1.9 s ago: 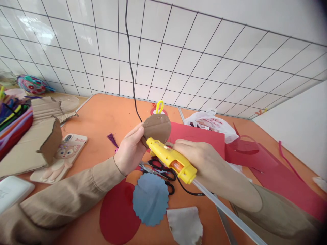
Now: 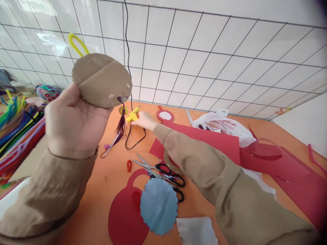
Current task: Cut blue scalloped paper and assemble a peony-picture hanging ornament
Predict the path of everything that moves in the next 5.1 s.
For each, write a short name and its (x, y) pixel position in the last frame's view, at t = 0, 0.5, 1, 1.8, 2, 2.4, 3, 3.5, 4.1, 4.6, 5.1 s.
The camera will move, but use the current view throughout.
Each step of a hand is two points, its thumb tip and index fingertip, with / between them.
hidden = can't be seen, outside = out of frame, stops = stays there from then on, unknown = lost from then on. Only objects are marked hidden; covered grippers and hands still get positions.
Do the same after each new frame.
cardboard disc with yellow loop and tassel: (102, 80) (121, 93) (131, 98) (152, 117) (151, 117) (156, 122) (156, 125) (152, 129) (156, 138) (158, 138) (159, 137)
blue scalloped peony picture: (159, 206) (159, 206) (159, 206) (159, 206) (159, 206) (159, 206) (161, 202) (197, 155) (212, 147) (229, 171) (224, 167)
white fabric scrap: (197, 231) (197, 231) (197, 231) (197, 231) (196, 240) (193, 229) (196, 231) stops
left hand: (86, 81)/(84, 49) (106, 90)/(107, 65) (120, 97)/(123, 75) (140, 113)/(150, 101) (139, 113)/(145, 101) (143, 117)/(156, 108) (143, 119)/(156, 110) (141, 122)/(148, 113) (148, 131)/(156, 122) unknown
right hand: (131, 120)/(133, 118) (139, 112)/(142, 117) (166, 162)/(179, 170) (170, 181)/(170, 186) outside (201, 222)/(205, 238) (170, 189)/(178, 195) (205, 148)/(212, 151) (217, 138)/(223, 146) (216, 148)/(226, 158) (214, 158)/(204, 147)

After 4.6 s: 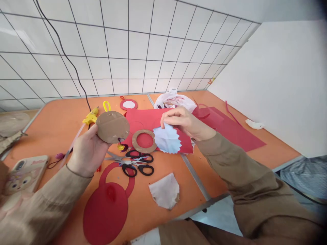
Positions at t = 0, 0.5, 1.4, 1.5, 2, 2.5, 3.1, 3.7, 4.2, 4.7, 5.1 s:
cardboard disc with yellow loop and tassel: (118, 130) (120, 129) (128, 129) (127, 129) (129, 128) (134, 140) (133, 140) (133, 139) (133, 138) (133, 139) (126, 136)
blue scalloped peony picture: (167, 138) (162, 137) (127, 154) (128, 149) (132, 145) (133, 145) (132, 140) (131, 139) (132, 138) (131, 139) (125, 133)
right hand: (163, 123)/(171, 129) (162, 132)/(154, 126) (131, 134)/(131, 138) (133, 132)/(132, 137) (133, 129)/(134, 134) (132, 126)/(135, 130) (147, 124)/(144, 120) (138, 144)/(133, 128) (133, 167)/(123, 147) (136, 159)/(129, 146) (128, 156)/(132, 150)

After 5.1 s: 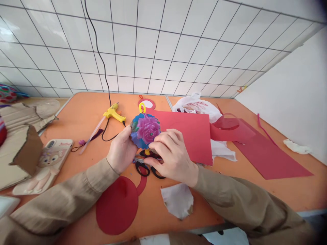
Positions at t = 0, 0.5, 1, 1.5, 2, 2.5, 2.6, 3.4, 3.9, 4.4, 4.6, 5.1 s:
cardboard disc with yellow loop and tassel: (144, 134) (139, 140) (125, 129) (124, 130) stops
blue scalloped peony picture: (146, 131) (143, 129) (186, 130) (167, 135) (143, 131) (134, 124) (133, 122) (146, 142) (156, 152) (170, 158) (168, 151) (162, 157)
black-handled straight scissors: (143, 165) (143, 165) (143, 165) (143, 165) (143, 165) (139, 166) (143, 165) (188, 127) (183, 125) (193, 123) (193, 121) (182, 126)
left hand: (133, 125)/(143, 120) (132, 127)/(140, 125) (120, 122)/(123, 117) (137, 126)/(136, 116) (139, 124)/(140, 125) (130, 116)/(128, 117) (131, 117)/(129, 120) (151, 138)/(148, 139) (158, 148)/(152, 154) (153, 133)/(159, 135) (171, 154)/(168, 142) (177, 158)/(167, 162)
right hand: (144, 154)/(150, 149) (149, 141)/(152, 147) (189, 116)/(199, 121) (172, 123)/(180, 127) (152, 146)/(152, 147) (151, 170)/(143, 161) (153, 170)/(144, 160) (180, 148)/(176, 136) (168, 142)/(171, 133) (167, 139)/(175, 129) (165, 138)/(175, 127) (163, 142)/(167, 133)

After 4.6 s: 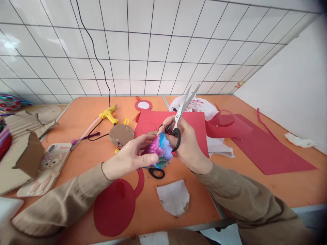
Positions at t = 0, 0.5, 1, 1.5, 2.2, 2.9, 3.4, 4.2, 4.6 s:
blue scalloped peony picture: (159, 150) (154, 156) (145, 143) (156, 133) (162, 144) (156, 142) stops
black-handled straight scissors: (176, 120) (170, 126) (153, 125) (179, 107) (164, 122) (161, 124) (163, 124) (160, 123) (158, 124)
left hand: (160, 153)/(161, 141) (167, 157)/(160, 160) (156, 148)/(152, 143) (146, 141)/(144, 143) (152, 134)/(153, 129) (151, 135)/(151, 138) (150, 134)/(152, 133) (151, 135)/(149, 135) (151, 136)/(149, 135)
right hand: (155, 137)/(165, 127) (156, 142)/(158, 133) (151, 139)/(148, 131) (168, 126)/(168, 117) (166, 133)/(160, 128) (165, 134)/(159, 129) (166, 134)/(160, 130) (164, 131)/(159, 129) (163, 130)/(159, 128)

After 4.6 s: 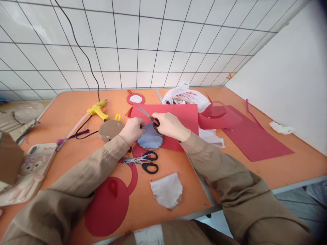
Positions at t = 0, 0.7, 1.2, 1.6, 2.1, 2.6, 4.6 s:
blue scalloped peony picture: (150, 137) (150, 136) (163, 133) (155, 127) (151, 134) (150, 135) (150, 125)
black-handled straight scissors: (151, 118) (152, 117) (194, 102) (172, 100) (161, 113) (154, 118) (161, 108)
left hand: (144, 131)/(141, 131) (143, 130)/(141, 130) (158, 109)/(155, 121) (158, 119)/(152, 121) (150, 125)/(146, 127) (142, 129)/(142, 130) (142, 108)/(142, 119)
right hand: (156, 125)/(152, 122) (156, 124)/(152, 122) (171, 123)/(170, 110) (159, 110)/(163, 104) (160, 125)/(158, 119) (155, 126)/(155, 125) (155, 123)/(152, 116)

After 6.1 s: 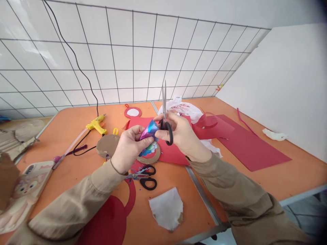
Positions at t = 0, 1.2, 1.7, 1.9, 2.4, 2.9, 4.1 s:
blue scalloped peony picture: (149, 137) (154, 144) (148, 138) (145, 133) stops
black-handled straight scissors: (165, 119) (164, 120) (165, 120) (168, 124) (161, 134) stops
left hand: (159, 138)/(150, 136) (157, 137)/(152, 139) (151, 132)/(143, 132) (147, 126)/(139, 127) (150, 129)/(143, 133) (148, 128)/(142, 132) (147, 127)/(142, 130)
right hand: (151, 134)/(156, 122) (153, 136)/(156, 126) (155, 138)/(156, 125) (163, 144)/(160, 130) (158, 154)/(163, 144) (158, 153)/(166, 145) (155, 152)/(162, 144)

